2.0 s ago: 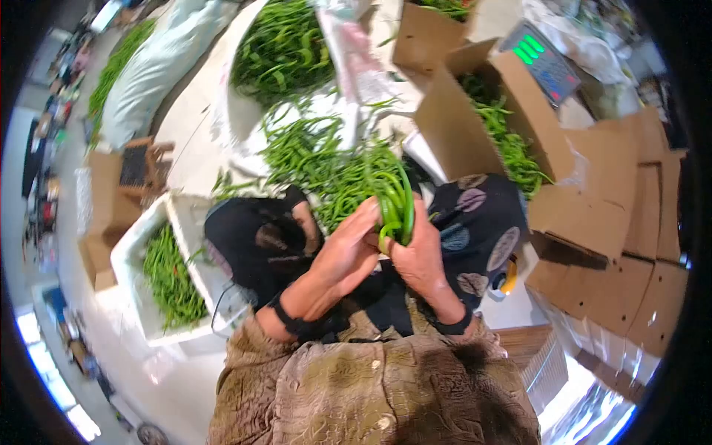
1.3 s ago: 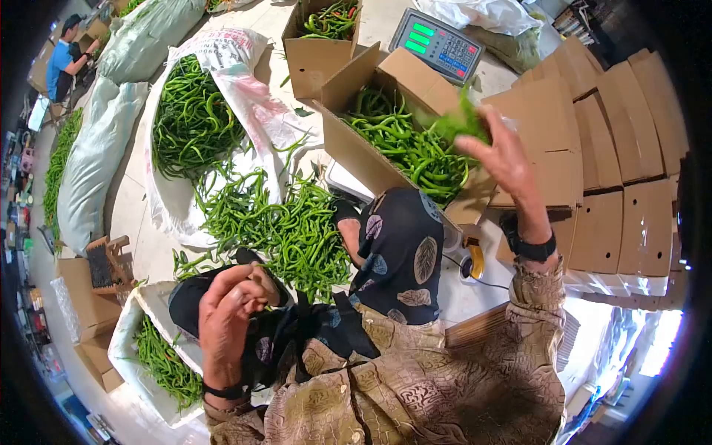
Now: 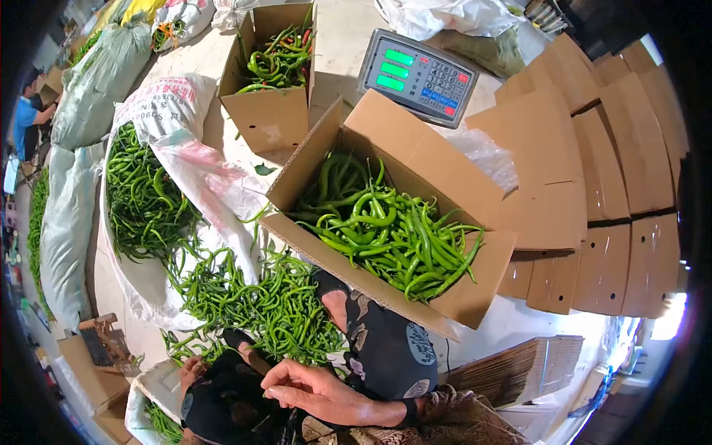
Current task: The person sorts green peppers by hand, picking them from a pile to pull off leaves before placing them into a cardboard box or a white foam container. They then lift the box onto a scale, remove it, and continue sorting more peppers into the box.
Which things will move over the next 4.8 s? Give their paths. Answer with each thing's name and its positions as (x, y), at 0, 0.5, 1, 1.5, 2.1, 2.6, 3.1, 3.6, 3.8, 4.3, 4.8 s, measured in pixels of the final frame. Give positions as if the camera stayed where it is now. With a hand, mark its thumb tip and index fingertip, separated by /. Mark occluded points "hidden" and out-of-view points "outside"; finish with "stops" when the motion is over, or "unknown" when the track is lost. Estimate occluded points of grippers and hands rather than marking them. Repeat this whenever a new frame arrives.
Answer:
bunch of green peppers: hidden hidden hidden (251, 329) (271, 320) (265, 319) (263, 295) (263, 319) (262, 323) (248, 316) (247, 314)
slender green pepper: hidden hidden hidden hidden hidden (225, 285) (260, 287) hidden hidden hidden hidden
long green pepper: hidden hidden hidden hidden hidden hidden hidden (219, 325) (215, 318) (244, 316) hidden
left hand: (200, 363)/(200, 358) (205, 362)/(207, 357) (222, 309)/(216, 302) (252, 337)/(248, 329) (196, 293)/(189, 285) (230, 298)/(236, 293) (262, 336)/(261, 318) (222, 330)/(224, 330) (221, 333)/(224, 332) (248, 343)/(245, 330) (242, 329)/(242, 321)
right hand: (274, 391)/(266, 387) (260, 376)/(258, 372) (242, 346)/(244, 347) (251, 325)/(252, 325) (260, 317)/(260, 318) (252, 318)/(255, 319) (253, 302)/(257, 298) (256, 315)/(259, 316) (255, 326)/(258, 326) (242, 325)/(246, 323) (249, 329)/(250, 325)

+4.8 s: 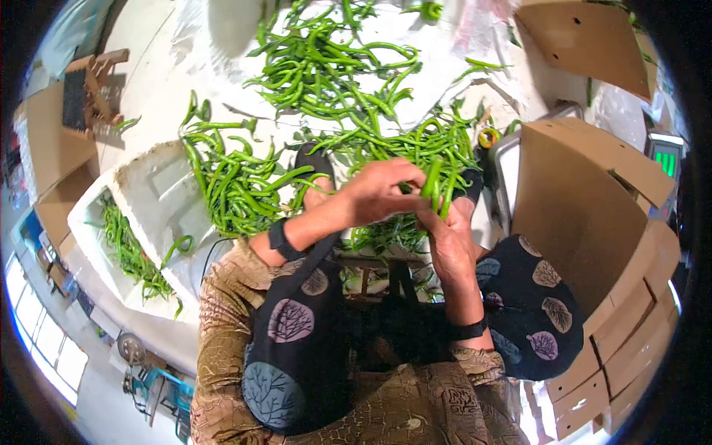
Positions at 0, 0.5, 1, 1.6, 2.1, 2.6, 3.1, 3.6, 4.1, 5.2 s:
bunch of green peppers: (438, 187) (435, 200) (447, 200) (450, 201) (435, 211) (432, 208) (444, 203) (439, 206) (452, 209) (477, 389)
green pepper: hidden hidden (344, 50) (383, 68) hidden hidden hidden hidden hidden hidden
left hand: (423, 206)/(420, 189) (318, 145)/(330, 125) (349, 67)/(352, 60) (395, 87)/(395, 84) (244, 162)/(243, 171) (317, 176)/(335, 171) (296, 74)/(275, 63) (314, 23)/(322, 23) (256, 46)/(309, 33) unknown
right hand: (422, 208)/(415, 196) (426, 204)/(416, 205) (433, 206)/(424, 204) (438, 211)/(429, 207) (428, 213)/(420, 207) (429, 211)/(420, 206) (436, 205)/(429, 199) (431, 211)/(424, 206) (440, 218)/(432, 214) (454, 405)/(455, 383)

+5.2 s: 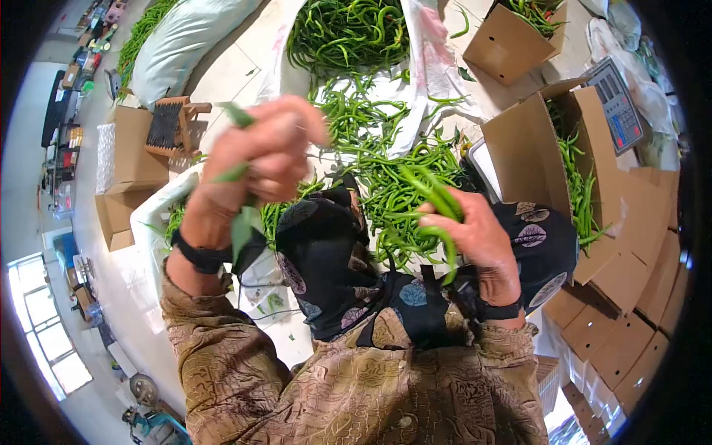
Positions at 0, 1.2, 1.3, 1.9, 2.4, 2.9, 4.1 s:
bunch of green peppers: (438, 206) (446, 185) (430, 174) (453, 158) (445, 163) (446, 169) (438, 167)
left hand: (288, 115)/(317, 137) (330, 175)/(330, 163) (343, 163)/(344, 145) (392, 210)/(403, 197) (327, 142)/(322, 120) (403, 174)/(400, 168) (373, 149)/(382, 152)
right hand: (422, 217)/(422, 210) (441, 181)/(434, 180) (426, 173)/(419, 174) (446, 158)/(442, 154) (436, 164)/(435, 160) (434, 169)/(439, 165) (427, 168)/(427, 164)

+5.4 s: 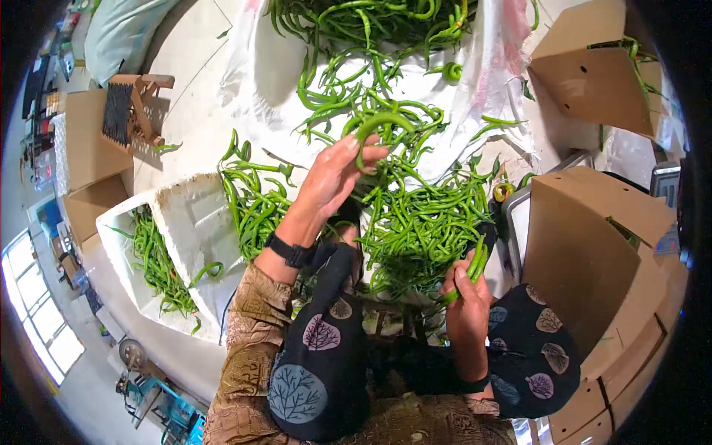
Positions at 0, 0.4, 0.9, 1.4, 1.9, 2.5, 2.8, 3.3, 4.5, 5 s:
bunch of green peppers: (474, 267) (488, 276) (480, 268) (473, 264) (471, 258) (475, 257) (475, 260) (483, 258) (467, 261) (468, 263)
curved green pepper: (376, 123) (376, 181) hidden hidden hidden hidden hidden hidden hidden hidden
curved green pepper: hidden hidden (395, 113) (348, 123) (427, 193) hidden hidden hidden hidden hidden
left hand: (356, 141)/(372, 137) (342, 192)/(349, 193) (395, 126)/(384, 120) (353, 138)/(362, 132) (410, 221)/(416, 206) (416, 248)/(427, 239) (406, 161)/(418, 149) (440, 246)/(448, 233) (428, 249)/(429, 237) (397, 138)/(399, 131)
right hand: (463, 269)/(457, 266) (473, 278)/(475, 266) (467, 271)/(460, 267) (462, 270)/(454, 265) (457, 265)/(450, 259) (464, 252)/(460, 242) (468, 255)/(462, 249) (476, 259)/(465, 263) (456, 264)/(455, 249) (458, 257)/(460, 245)

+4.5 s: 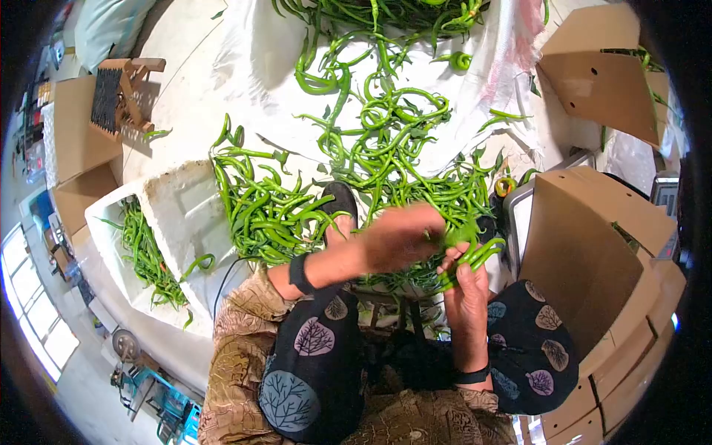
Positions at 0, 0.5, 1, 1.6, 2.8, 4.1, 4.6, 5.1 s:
bunch of green peppers: (473, 259) (474, 261) (473, 262) (472, 269) outside hidden hidden hidden
long green pepper: hidden hidden (334, 86) (376, 119) hidden hidden hidden hidden
left hand: (433, 246)/(435, 234) (401, 127)/(404, 119) (343, 96)/(347, 90) (370, 129)/(382, 127) outside (507, 424)/(505, 394) outside/(495, 437) (325, 226)/(325, 212)
right hand: (462, 263)/(460, 247) (464, 255)/(465, 241) (464, 260)/(473, 241) (462, 262)/(463, 251) outside outside (544, 426)/(539, 414) (483, 346)/(476, 339)

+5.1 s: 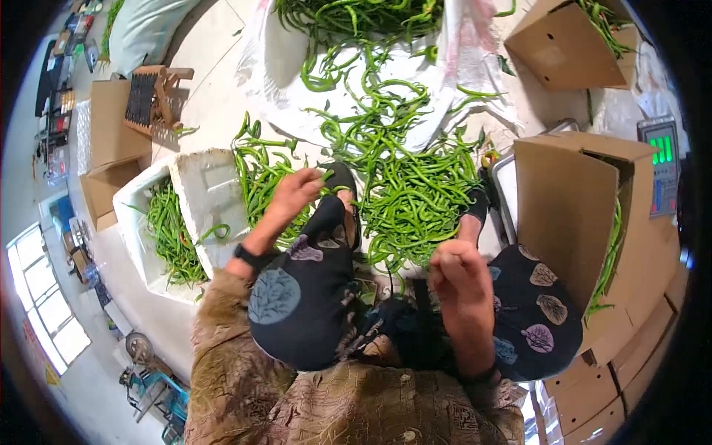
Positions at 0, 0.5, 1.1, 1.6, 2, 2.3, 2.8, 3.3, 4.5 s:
left hand: (319, 184)/(321, 177) (395, 209)/(412, 187) (358, 158)/(361, 153) (399, 112)/(403, 109) (340, 174)/(338, 165) (390, 134)/(393, 119) (333, 99)/(338, 87) (370, 114)/(379, 98) (396, 154)/(402, 144)
right hand: (450, 258)/(442, 252) (421, 214)/(415, 213) (428, 208)/(422, 208) (429, 208)/(423, 208) (422, 216)/(420, 214) (420, 216)/(416, 214) (423, 208)/(420, 206) (424, 206)/(421, 205) (439, 198)/(440, 193)

